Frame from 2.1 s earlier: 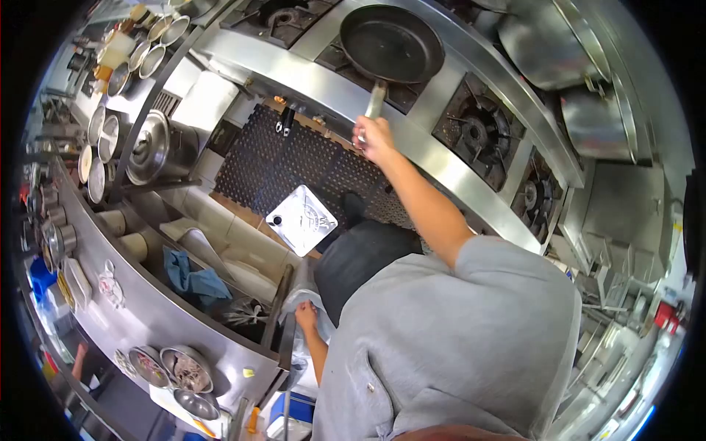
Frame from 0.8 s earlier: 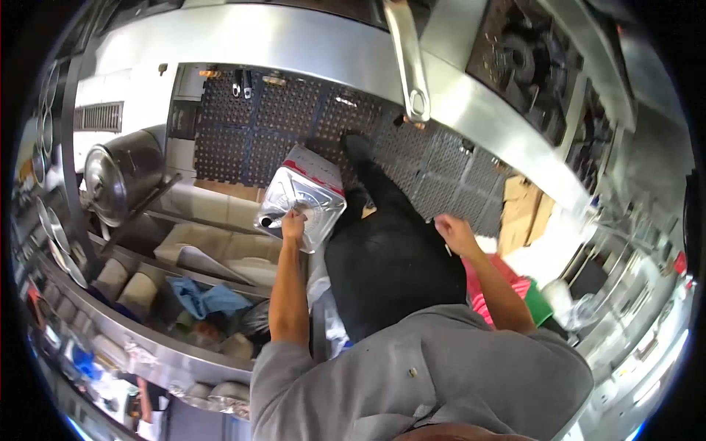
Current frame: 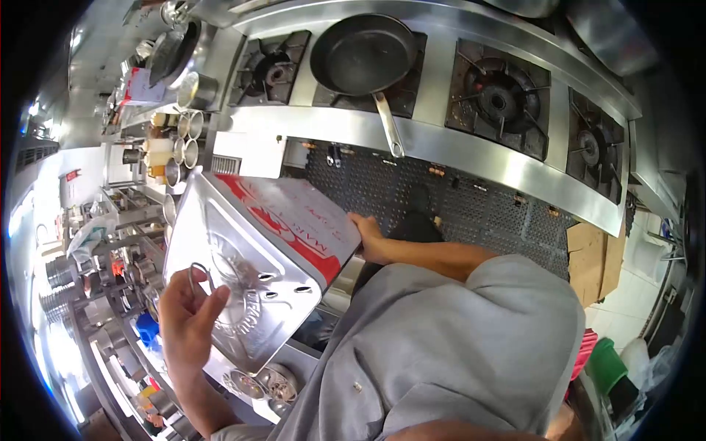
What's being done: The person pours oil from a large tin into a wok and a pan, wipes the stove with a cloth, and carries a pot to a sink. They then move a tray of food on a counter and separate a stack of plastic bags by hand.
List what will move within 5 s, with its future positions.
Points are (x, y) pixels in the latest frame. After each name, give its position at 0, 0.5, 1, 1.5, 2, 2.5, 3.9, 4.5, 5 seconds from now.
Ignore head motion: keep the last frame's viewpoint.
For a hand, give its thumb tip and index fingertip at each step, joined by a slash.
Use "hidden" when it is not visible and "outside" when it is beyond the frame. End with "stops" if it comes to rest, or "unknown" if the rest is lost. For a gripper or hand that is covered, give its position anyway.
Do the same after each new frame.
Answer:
large square oil tin with red and white label: (263, 256) (225, 85) outside outside outside outside outside outside outside
left hand: (222, 291)/(207, 283) (100, 77)/(127, 31) unknown
right hand: (348, 217)/(348, 226) (367, 115)/(346, 110) (425, 81)/(412, 76) (461, 56)/(448, 59) (480, 66)/(467, 64) (505, 69)/(492, 67) (529, 60)/(514, 69) (535, 58)/(520, 68) (541, 54)/(522, 63)

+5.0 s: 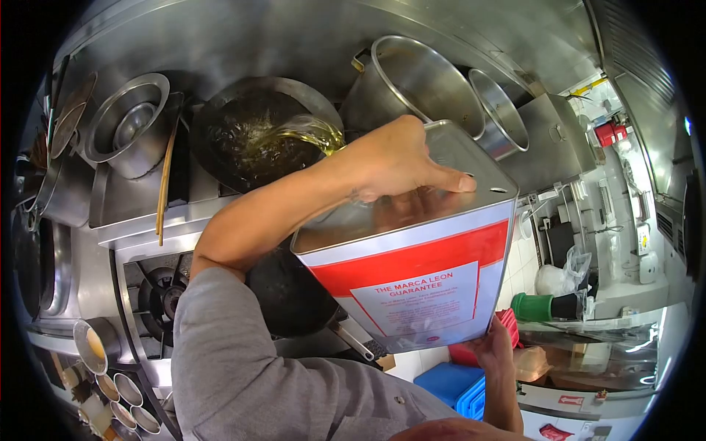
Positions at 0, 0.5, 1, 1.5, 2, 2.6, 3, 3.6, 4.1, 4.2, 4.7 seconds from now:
large square oil tin with red and white label: (414, 239) (411, 244) (415, 242) (411, 234) (412, 288) (454, 331) (448, 329) (425, 320) stops
left hand: (471, 190)/(430, 178) (469, 201)/(425, 183) (476, 196)/(431, 182) (500, 220)/(453, 166) (539, 339)/(505, 326) (518, 411)/(499, 398) (504, 386)/(481, 363) (477, 361)/(454, 344) (474, 354)/(448, 339) (472, 354)/(446, 339) (472, 352)/(444, 334)
right hand: (494, 311)/(478, 310) (489, 314)/(473, 311) (494, 313)/(478, 309) (455, 304)/(441, 297) (442, 307)/(423, 298) (486, 348)/(474, 342) (493, 342)/(480, 338) (479, 334)/(467, 329) (481, 327)/(466, 325) stops

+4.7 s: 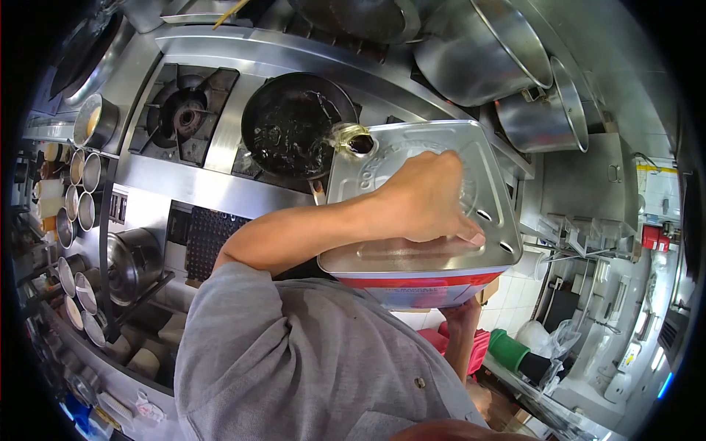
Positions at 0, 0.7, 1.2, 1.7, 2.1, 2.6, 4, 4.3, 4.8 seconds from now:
large square oil tin with red and white label: (419, 215) (419, 214) (419, 212) (426, 208) (448, 194) (280, 292) (161, 222) (151, 210) (138, 224)
left hand: (469, 236)/(441, 191) (468, 233)/(440, 191) (471, 224)/(441, 183) (485, 233)/(450, 189) (564, 252)/(535, 221) outside (150, 213)/(151, 213) (139, 214)/(136, 216) (151, 256)/(147, 253)
right hand: (471, 288)/(457, 281) (472, 288)/(459, 279) (476, 286)/(463, 277) (471, 283)/(458, 276) (466, 260)/(454, 251) (394, 231)/(363, 219) (262, 290)/(266, 283) (240, 328)/(248, 319) (326, 236)/(345, 226)

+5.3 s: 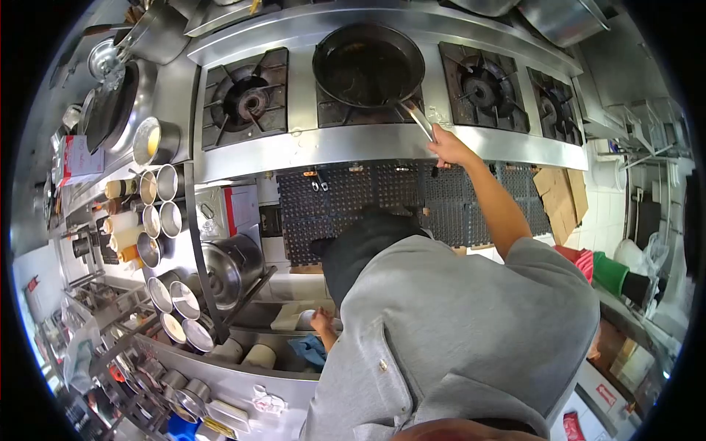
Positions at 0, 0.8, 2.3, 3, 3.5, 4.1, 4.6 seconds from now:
left hand: (317, 305)/(317, 307) (311, 340)/(301, 344) outside/(300, 425) outside/(273, 428) outside/(289, 421) (306, 440)/(299, 417) (353, 383)/(343, 376)
right hand: (429, 146)/(434, 140) (381, 124)/(375, 99) (179, 304)/(175, 302) (175, 290)/(174, 287) (183, 296)/(182, 294) (221, 332)/(215, 326) (286, 404)/(276, 409)

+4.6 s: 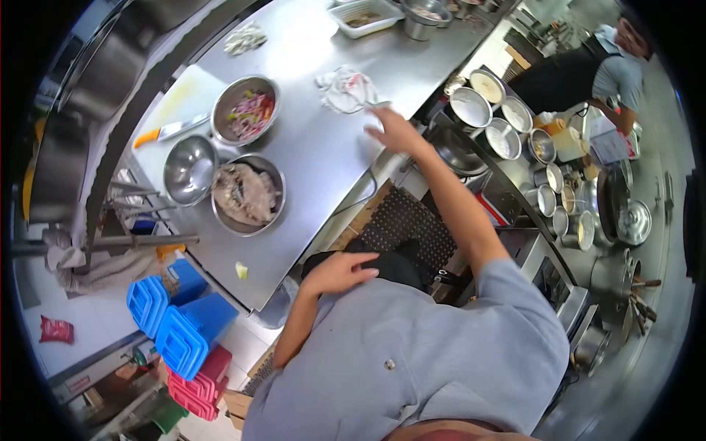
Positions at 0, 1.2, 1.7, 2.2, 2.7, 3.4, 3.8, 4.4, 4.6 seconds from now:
black frying pan with steel handle: (501, 381) (501, 381) (501, 381) (501, 381) (500, 382) (501, 382) (502, 388) (525, 432) (531, 439)
white cloth with red markings: (347, 89) (252, 276) (261, 260) (261, 260) (261, 260) (261, 260) hidden hidden hidden
left hand: (374, 275)/(376, 256) (273, 365)/(279, 361) (319, 343)/(320, 339) (360, 334)/(372, 320) (370, 329)/(377, 313) (402, 336)/(406, 323) (411, 304)/(413, 292) (431, 288)/(431, 280) (425, 294)/(423, 287)
right hand: (369, 130)/(369, 107) (256, 299)/(250, 282) (365, 347)/(366, 346) (428, 412)/(428, 413) (451, 400)/(455, 403) (457, 397)/(452, 400) (457, 403)/(452, 403) outside outside

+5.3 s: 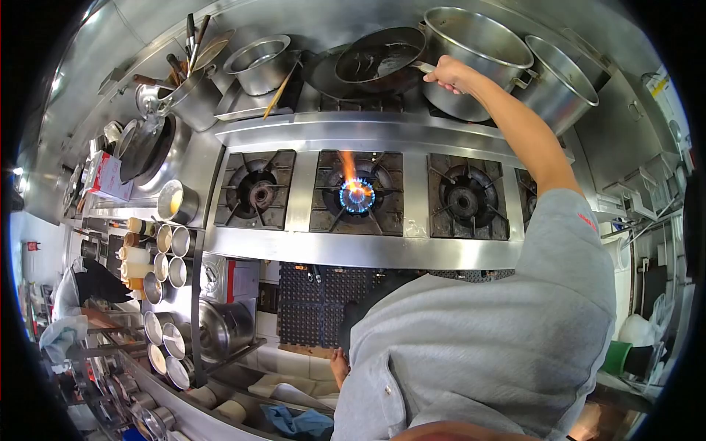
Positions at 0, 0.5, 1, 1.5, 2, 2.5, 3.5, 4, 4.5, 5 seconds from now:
black frying pan with steel handle: (381, 58) (386, 51) (384, 54) (387, 56) (367, 85) (365, 158) (361, 183) stops
left hand: (340, 347)/(344, 347) (341, 354)/(345, 352) (340, 356)/(345, 355) (338, 357)/(342, 360) (319, 359)/(324, 361) (301, 374)/(308, 376) (343, 384)/(347, 386) (351, 382)/(356, 383) (336, 368)/(341, 369) (315, 371)/(320, 371)
right hand: (425, 78)/(441, 80) (428, 68)/(443, 69) (426, 71)/(440, 71) (429, 78)/(442, 81) (415, 137)/(426, 144) (404, 233)/(414, 242) (395, 246)/(402, 245) (417, 244)/(416, 254) (437, 278)/(437, 280) (390, 314)/(395, 313)

